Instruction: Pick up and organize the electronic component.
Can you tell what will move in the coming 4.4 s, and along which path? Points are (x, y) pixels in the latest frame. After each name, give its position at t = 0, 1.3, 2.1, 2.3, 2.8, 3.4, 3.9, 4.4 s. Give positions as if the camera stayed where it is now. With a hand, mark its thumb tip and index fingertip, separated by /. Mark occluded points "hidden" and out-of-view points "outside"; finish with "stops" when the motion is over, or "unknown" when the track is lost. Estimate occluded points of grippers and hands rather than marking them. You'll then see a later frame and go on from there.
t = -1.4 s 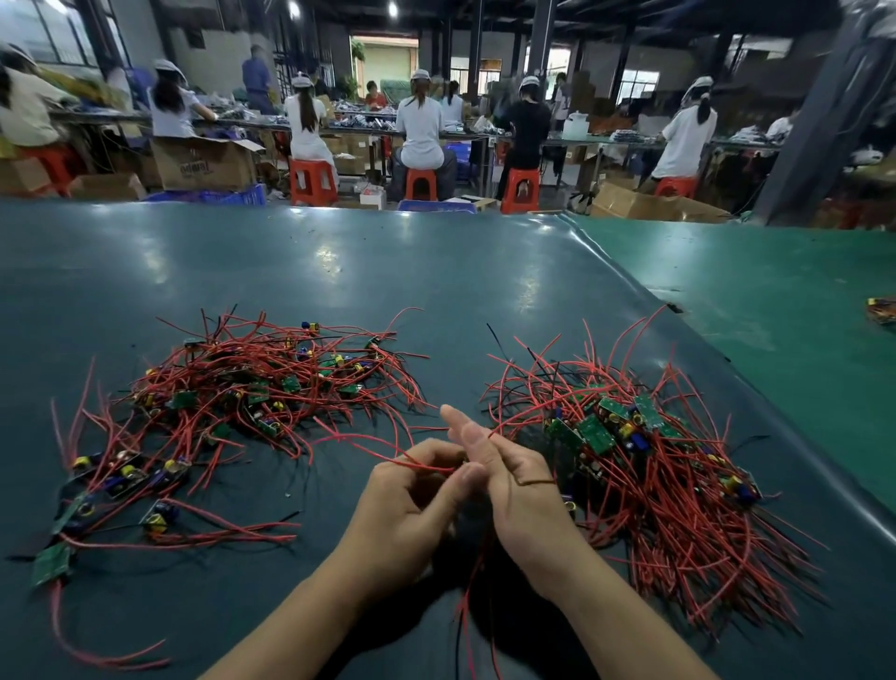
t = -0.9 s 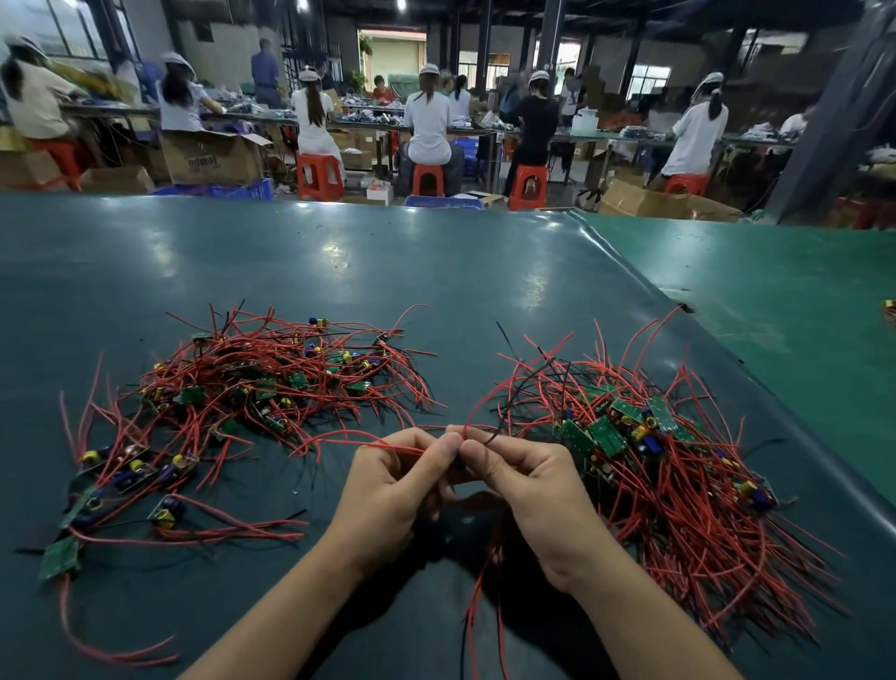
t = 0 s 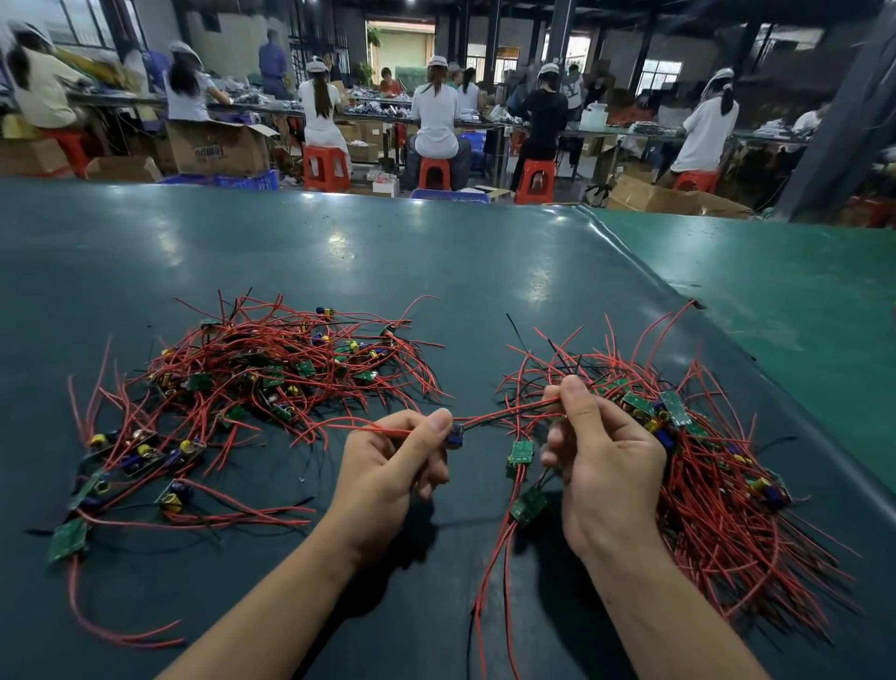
small circuit board with red wires: (451, 436) (452, 439) (403, 440) (443, 443) (437, 448) (398, 420) (487, 440) (651, 405)
left hand: (451, 413)/(443, 456) (448, 417)/(454, 450) (435, 430)/(388, 453) (458, 452)/(428, 452) (462, 452)/(439, 428) (418, 423)/(407, 394) (429, 435)/(441, 423) (406, 422)/(408, 410)
right hand: (564, 380)/(545, 393) (519, 394)/(495, 407) (464, 446)/(461, 412) (460, 443)/(446, 424) (500, 414)/(485, 439) (459, 449)/(441, 473) (493, 419)/(480, 468) (688, 387)/(612, 409)

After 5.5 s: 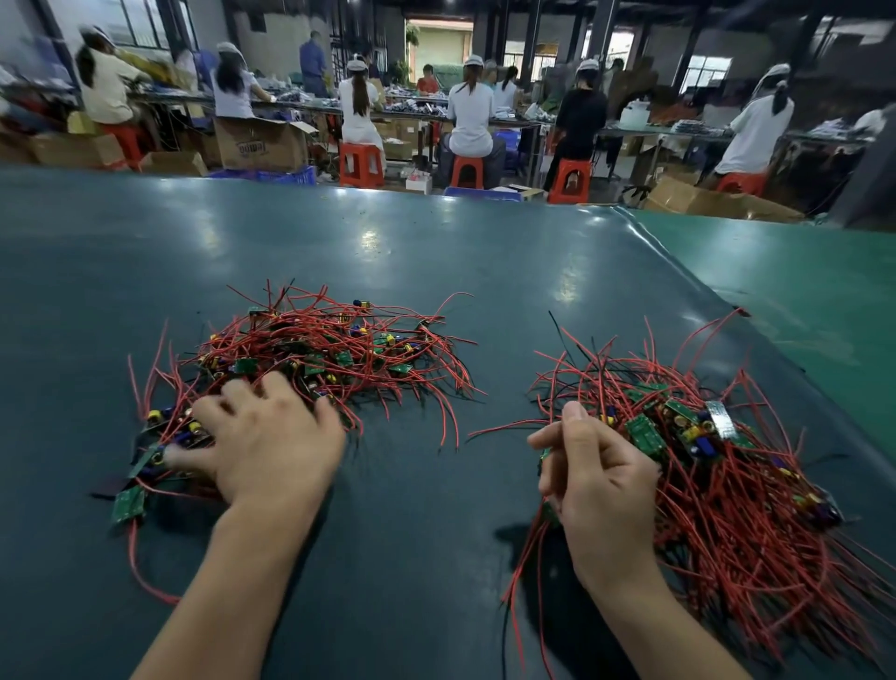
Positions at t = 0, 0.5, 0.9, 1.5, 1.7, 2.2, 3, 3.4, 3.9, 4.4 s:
small circuit board with red wires: hidden (359, 410) (389, 427) (470, 456) (478, 458) (477, 476) (471, 483) (477, 483) (476, 490) (467, 491)
small circuit board with red wires: (129, 503) (181, 502) stops
left hand: (321, 400)/(276, 401) (357, 423)/(360, 382) (402, 416)/(393, 401) (474, 451)/(480, 447) (490, 460)/(489, 457) (503, 468)/(503, 466) (492, 486)/(483, 488) (496, 489)/(478, 491) (496, 503)/(480, 502) (481, 488)/(476, 497)
right hand: (571, 401)/(532, 447) (573, 404)/(532, 448) (566, 405)/(531, 450) (479, 459)/(467, 429) (486, 455)/(478, 442) (494, 433)/(491, 455) (572, 398)/(556, 403) (589, 394)/(571, 391) (584, 394)/(566, 397) (602, 396)/(576, 390)

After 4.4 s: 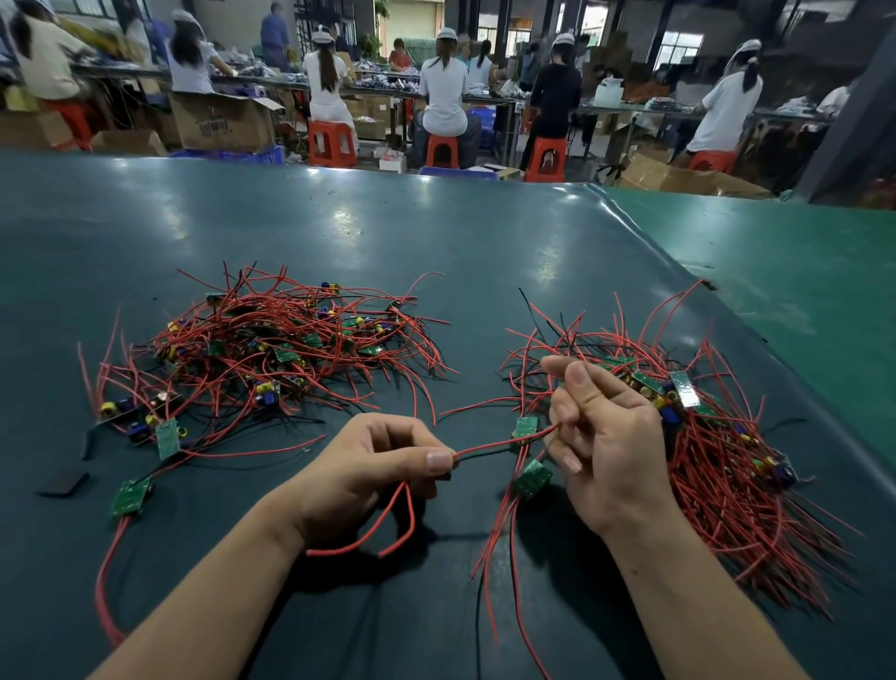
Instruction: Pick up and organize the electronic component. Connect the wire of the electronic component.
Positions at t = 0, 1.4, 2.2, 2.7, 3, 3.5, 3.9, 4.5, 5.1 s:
small circuit board with red wires: (431, 468) (433, 409) (407, 389) (472, 399) (614, 362) (638, 385) stops
small circuit board with red wires: (525, 426) (525, 426) (525, 426) (525, 426) (525, 426) (525, 426) (525, 426) (518, 418) (535, 401)
left hand: (447, 465)/(443, 474) (451, 410)/(428, 432) (427, 391)/(408, 415) (464, 429)/(475, 423) (451, 411)/(470, 422) (425, 401)/(432, 428) (388, 399)/(376, 431) (356, 418)/(343, 365) (392, 414)/(402, 401)
right hand: (566, 369)/(542, 364) (462, 418)/(453, 417) (639, 352)/(612, 360) (482, 442)/(477, 413) (613, 402)/(616, 397) (520, 417)/(512, 418) (465, 428)/(460, 433) (474, 426)/(468, 436) (547, 392)/(548, 405)

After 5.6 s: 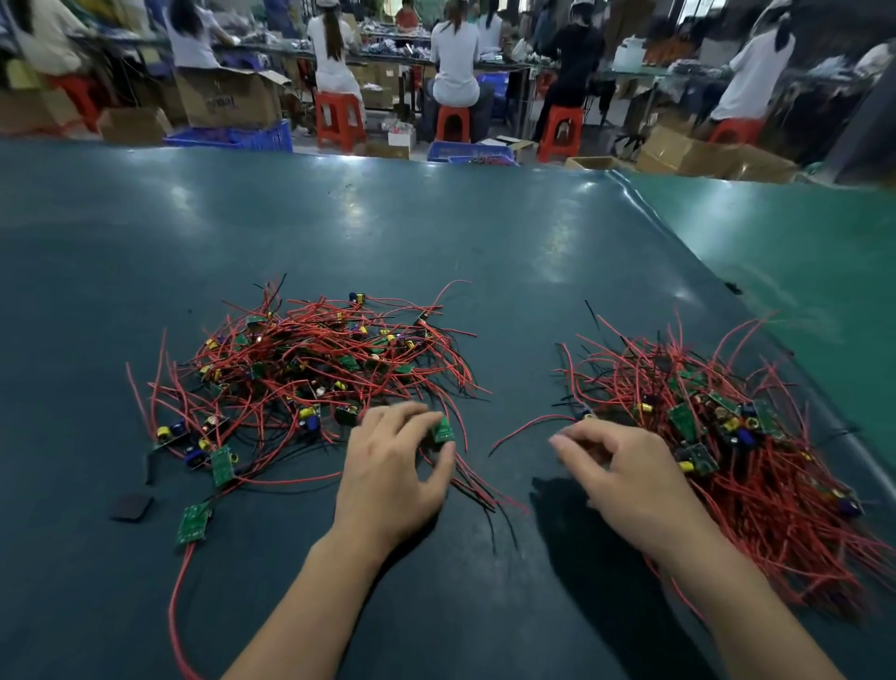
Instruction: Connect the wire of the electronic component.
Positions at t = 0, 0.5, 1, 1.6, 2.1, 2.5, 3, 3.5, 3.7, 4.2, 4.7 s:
small circuit board with red wires: (442, 430) (462, 431) (455, 447) (429, 425) (430, 496) (434, 490) (437, 489) (437, 495) (433, 489) (459, 463) (447, 480)
left hand: (446, 446)/(437, 420) (462, 439)/(461, 430) (436, 413)/(453, 423) (388, 393)/(390, 397) (458, 444)/(447, 439) (465, 449)/(479, 443) (466, 449)/(467, 460) (471, 468)/(470, 481) (465, 458)/(462, 466) (464, 446)/(477, 435) (473, 461)/(453, 451)
right hand: (554, 441)/(556, 456) (515, 484)/(495, 446) (462, 427)/(458, 433) (479, 465)/(472, 451) (464, 451)/(452, 436) (482, 425)/(471, 428) (470, 432)/(460, 432) (544, 394)/(539, 403) (542, 389)/(531, 398) (490, 421)/(479, 427) (519, 401)/(505, 418)

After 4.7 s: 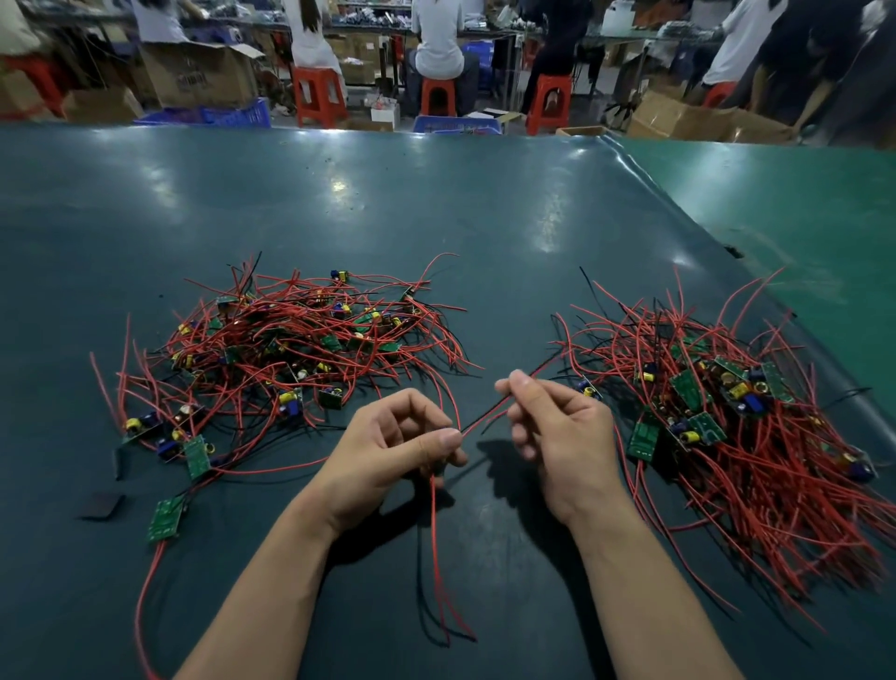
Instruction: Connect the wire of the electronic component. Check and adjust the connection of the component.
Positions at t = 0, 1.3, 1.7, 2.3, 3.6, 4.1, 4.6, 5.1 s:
small circuit board with red wires: (437, 460) (427, 464) (406, 392) (437, 404) (450, 413) (452, 415) (432, 391) (453, 399)
left hand: (463, 438)/(442, 429) (447, 447)/(433, 431) (404, 390)/(421, 370) (456, 414)/(449, 389) (471, 436)/(456, 402) (467, 435)/(457, 402) (427, 389)/(438, 395) (446, 404)/(456, 410)
right hand: (512, 374)/(497, 393) (543, 361)/(530, 375) (447, 423)/(442, 399) (459, 402)/(447, 394) (553, 367)/(541, 375) (567, 372)/(559, 371) (472, 392)/(464, 379) (462, 402)/(465, 409)

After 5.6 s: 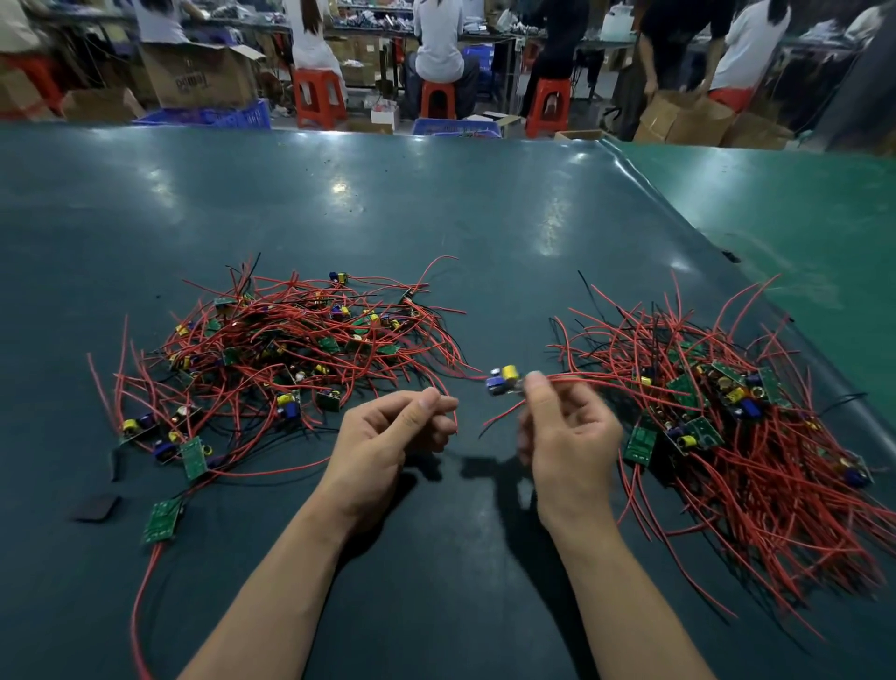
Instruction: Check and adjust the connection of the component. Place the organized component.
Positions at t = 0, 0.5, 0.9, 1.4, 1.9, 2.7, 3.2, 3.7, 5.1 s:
small circuit board with red wires: (503, 380) (543, 408) (534, 408) (543, 410) (543, 410) (543, 410) (543, 410) (543, 410) hidden
small circuit board with red wires: (328, 401) (328, 401) (328, 401) (328, 401) (338, 397) (473, 386) (434, 398) (403, 410) (436, 478)
left hand: (432, 395)/(457, 408) (434, 397)/(455, 407) (436, 392)/(457, 404) (429, 408)/(438, 397) (351, 403)/(326, 375) (450, 403)/(443, 399) (420, 383)/(423, 385) (386, 372)/(409, 378) (469, 448)/(476, 477)
right hand: (533, 370)/(525, 396) (556, 375)/(526, 403) (493, 375)/(477, 394) (429, 409)/(423, 436) (439, 403)/(431, 426) (475, 381)/(442, 386) (455, 389)/(450, 393) (427, 441)/(415, 425) (507, 365)/(498, 377)

